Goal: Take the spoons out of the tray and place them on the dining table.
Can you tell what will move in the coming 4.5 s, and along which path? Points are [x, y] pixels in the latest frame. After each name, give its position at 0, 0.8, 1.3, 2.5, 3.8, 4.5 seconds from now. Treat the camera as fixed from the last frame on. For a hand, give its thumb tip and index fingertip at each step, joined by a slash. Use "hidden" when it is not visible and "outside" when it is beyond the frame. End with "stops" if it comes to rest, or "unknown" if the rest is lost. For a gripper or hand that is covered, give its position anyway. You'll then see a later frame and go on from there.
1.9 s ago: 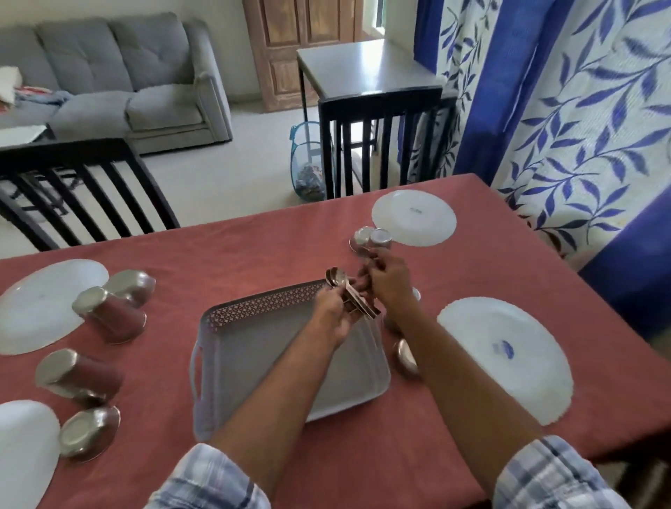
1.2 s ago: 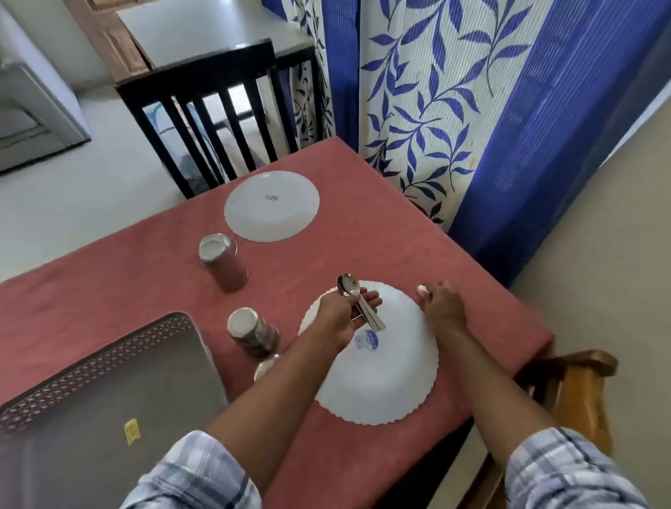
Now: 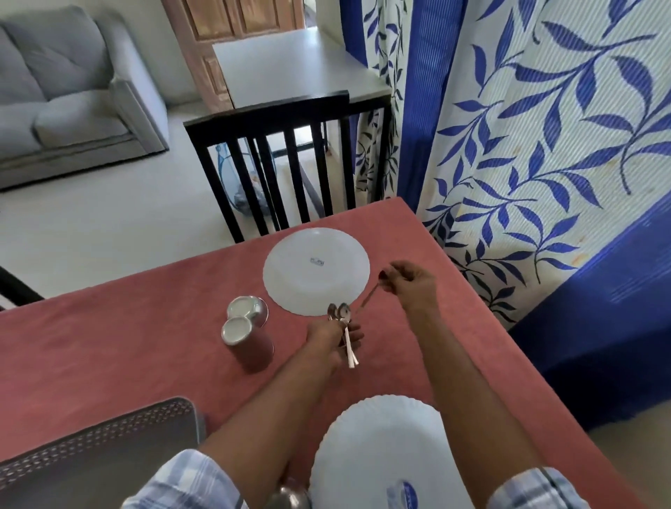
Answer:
steel spoon: [373, 289] [369, 247] [371, 253] stops
steel spoon: [347, 334] [339, 342] [245, 354] outside outside outside
left hand: [343, 326]/[354, 326] [336, 333]/[343, 333] [240, 337]/[251, 334] outside outside outside
right hand: [387, 271]/[385, 269] [375, 254]/[376, 250] [241, 312]/[234, 313] outside outside outside

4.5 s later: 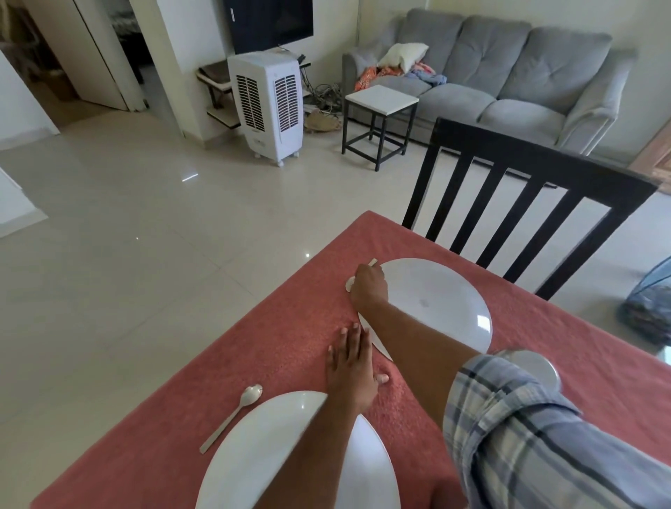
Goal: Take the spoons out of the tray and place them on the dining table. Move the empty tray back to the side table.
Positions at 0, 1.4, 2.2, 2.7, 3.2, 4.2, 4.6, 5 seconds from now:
grey perforated plastic tray: hidden outside outside outside [207, 464] [267, 226] [329, 163] [398, 116]
steel spoon: [361, 275] [394, 331] [394, 331] hidden hidden hidden hidden hidden
left hand: [385, 368]/[363, 323] outside unknown
right hand: [359, 281]/[360, 274] outside unknown

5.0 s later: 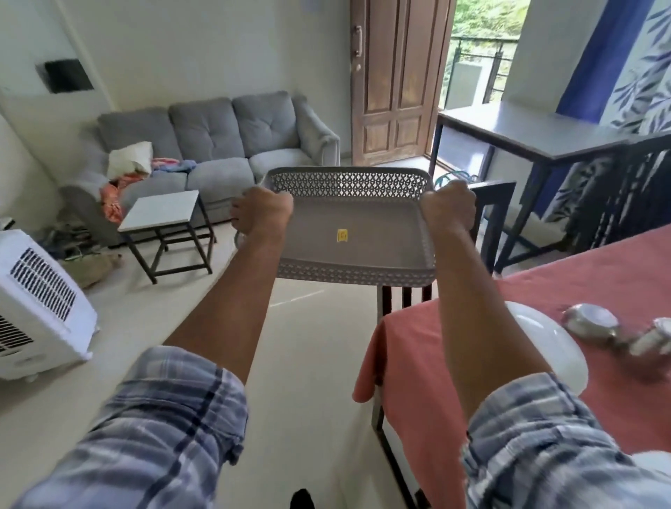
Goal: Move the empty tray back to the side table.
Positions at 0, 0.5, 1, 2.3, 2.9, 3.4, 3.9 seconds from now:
grey perforated plastic tray: [346, 228] [360, 161] [389, 134] [513, 107] [549, 112] [582, 112] [590, 115]
left hand: [275, 197]/[251, 198] [318, 139]/[306, 142] [360, 115]/[352, 118] [496, 92]/[488, 95] [536, 99]/[527, 102] [564, 103]/[558, 106] [570, 108]/[564, 105]
right hand: [434, 192]/[446, 193] [421, 137]/[433, 138] [436, 115]/[448, 121] [553, 97]/[560, 104] [585, 108]/[590, 114] [614, 112]/[622, 116] [618, 117]/[630, 119]

